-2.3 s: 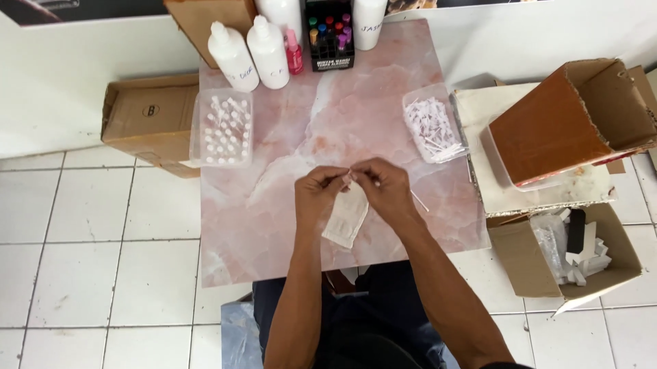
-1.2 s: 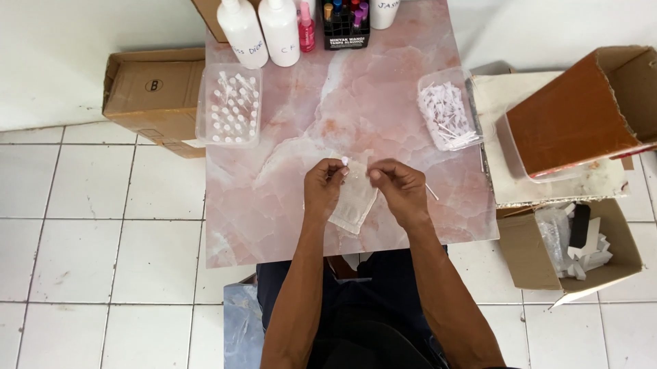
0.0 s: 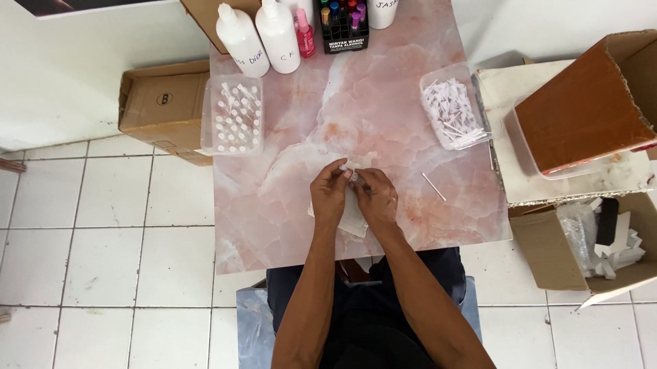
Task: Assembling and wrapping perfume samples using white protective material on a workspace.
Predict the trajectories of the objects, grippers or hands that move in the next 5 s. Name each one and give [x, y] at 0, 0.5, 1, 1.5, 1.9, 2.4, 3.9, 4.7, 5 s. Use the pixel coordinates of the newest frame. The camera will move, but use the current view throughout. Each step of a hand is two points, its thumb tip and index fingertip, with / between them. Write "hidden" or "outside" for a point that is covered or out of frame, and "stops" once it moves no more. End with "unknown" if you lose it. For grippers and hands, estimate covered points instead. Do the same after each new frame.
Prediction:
left hand: [350, 172]/[346, 158] [356, 176]/[359, 166] [350, 175]/[354, 163] [352, 176]/[353, 165] [347, 177]/[347, 166] [346, 175]/[345, 164] [347, 179]/[350, 167] [344, 180]/[347, 172] [348, 185]/[349, 179]
right hand: [350, 183]/[353, 171] [355, 182]/[355, 172] [356, 182]/[356, 170] [355, 184]/[356, 172] [357, 184]/[358, 172] [356, 185]/[359, 173] [356, 186]/[357, 174] [363, 182]/[359, 174] [364, 184]/[360, 172]

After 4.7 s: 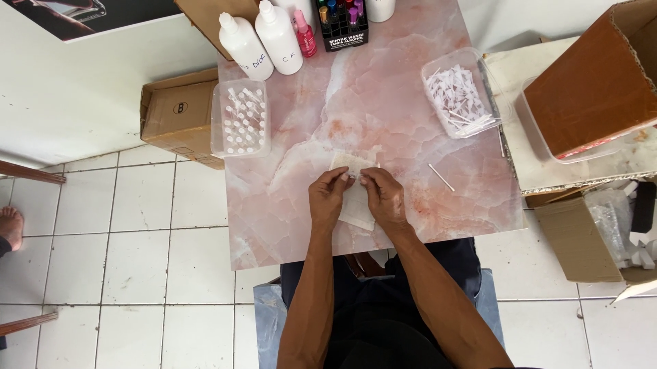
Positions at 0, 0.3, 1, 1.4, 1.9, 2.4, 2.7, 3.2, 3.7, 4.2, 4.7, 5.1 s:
small clear sample vial: [355, 177] [357, 179] [360, 185] [361, 187] [362, 188] [371, 184] [358, 187] [355, 187] [367, 185] stops
left hand: [346, 176]/[348, 168] [350, 181]/[352, 175] [353, 186]/[356, 179] [354, 190]/[358, 183] [356, 191]/[358, 185] [349, 185]/[350, 182] [350, 185]/[349, 178] [345, 192]/[343, 183] [345, 193]/[344, 183] [346, 197]/[345, 192] [353, 343]/[407, 328] [325, 237]/[347, 232]
right hand: [364, 177]/[360, 169] [365, 179]/[361, 166] [362, 191]/[357, 176] [361, 192]/[353, 179] [360, 192]/[352, 181] [371, 189]/[365, 175] [357, 193]/[356, 178] [360, 188]/[356, 180] [358, 185]/[359, 168] [354, 186]/[353, 176] [358, 186]/[357, 176] [357, 182]/[358, 174]

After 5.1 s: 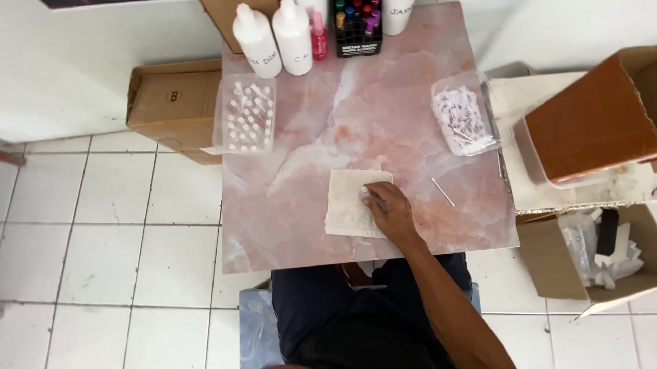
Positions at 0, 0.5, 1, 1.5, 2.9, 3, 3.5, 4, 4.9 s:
small clear sample vial: [374, 198] [358, 194] [357, 197] [357, 193] [324, 174] [316, 172] [278, 172] [258, 102] [252, 91]
left hand: [348, 255]/[366, 251] [350, 196]/[351, 186] [351, 193]/[352, 189] [354, 189]/[354, 185] [323, 172]/[323, 166] [314, 171]/[313, 164] [277, 176]/[267, 165] [236, 143]/[228, 135] [245, 161]/[240, 153]
right hand: [365, 196]/[365, 188] [355, 202]/[358, 187] [353, 201]/[353, 193] [354, 201]/[358, 191] [327, 178]/[322, 164] [316, 177]/[313, 161] [282, 177]/[276, 163] [254, 104]/[252, 88] [254, 92]/[247, 86]

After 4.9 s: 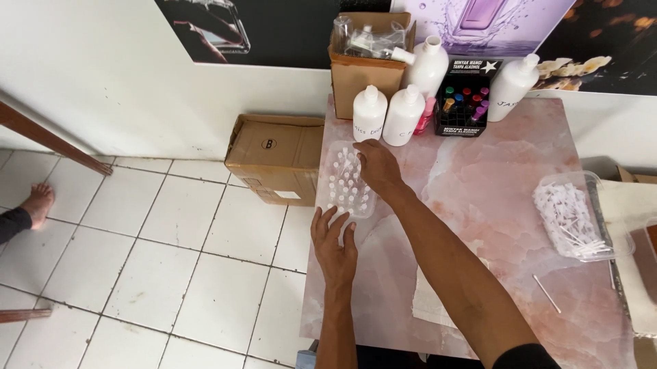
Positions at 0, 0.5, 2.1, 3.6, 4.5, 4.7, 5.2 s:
left hand: [351, 223]/[349, 215] [380, 256]/[381, 245] outside outside outside outside outside
right hand: [360, 155]/[353, 148] [360, 155]/[350, 145] outside outside outside outside outside

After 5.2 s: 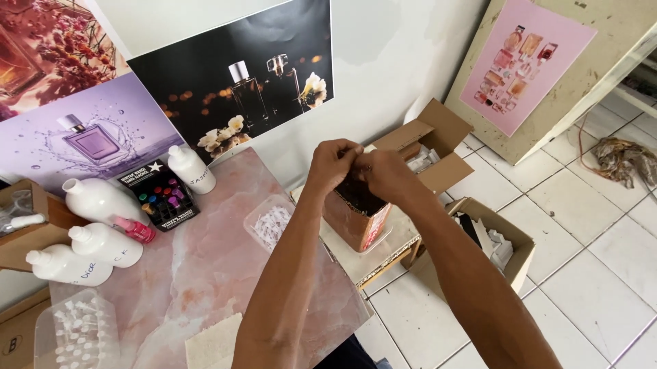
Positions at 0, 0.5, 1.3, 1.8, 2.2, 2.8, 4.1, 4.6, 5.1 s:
white cloth: [216, 346] [216, 346] [216, 346] [216, 346] [229, 352] [225, 354] [221, 352] stops
small clear sample vial: [358, 155] [321, 170] [198, 324] [203, 348] [207, 350] [216, 349] [210, 352] stops
left hand: [358, 150]/[363, 150] [319, 177]/[316, 167] [208, 327]/[198, 317] [209, 345]/[200, 335] [210, 346]/[203, 337] [223, 342]/[216, 336] [218, 350]/[212, 341] [218, 346]/[212, 354] [219, 349]/[209, 346]
right hand: [361, 174]/[354, 173] [327, 176]/[324, 160] [195, 328]/[183, 324] [230, 323]/[232, 308] [238, 327]/[242, 322] [209, 336]/[210, 331] [217, 343]/[211, 344] [209, 353]/[203, 344] [204, 346]/[204, 346]

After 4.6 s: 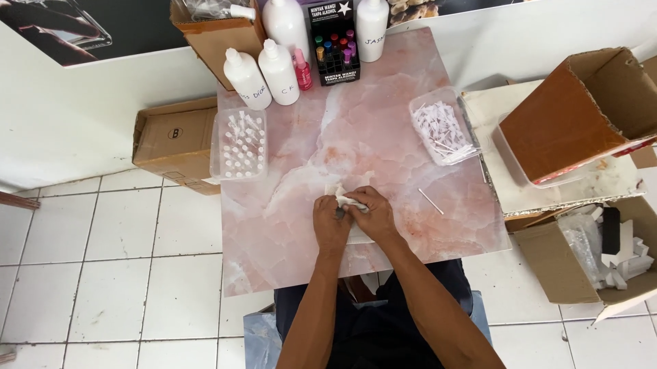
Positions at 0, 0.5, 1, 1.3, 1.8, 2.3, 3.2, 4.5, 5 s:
left hand: [348, 206]/[343, 210] [350, 209]/[344, 202] [350, 209]/[345, 205] [352, 208]/[346, 203] stops
right hand: [345, 207]/[344, 198] [347, 199]/[347, 199] [345, 201]/[348, 199] [351, 196]/[347, 201] [351, 191]/[356, 206] [349, 201]/[345, 198] [351, 201]/[352, 207] [359, 201]/[348, 203] [355, 208]/[349, 195]

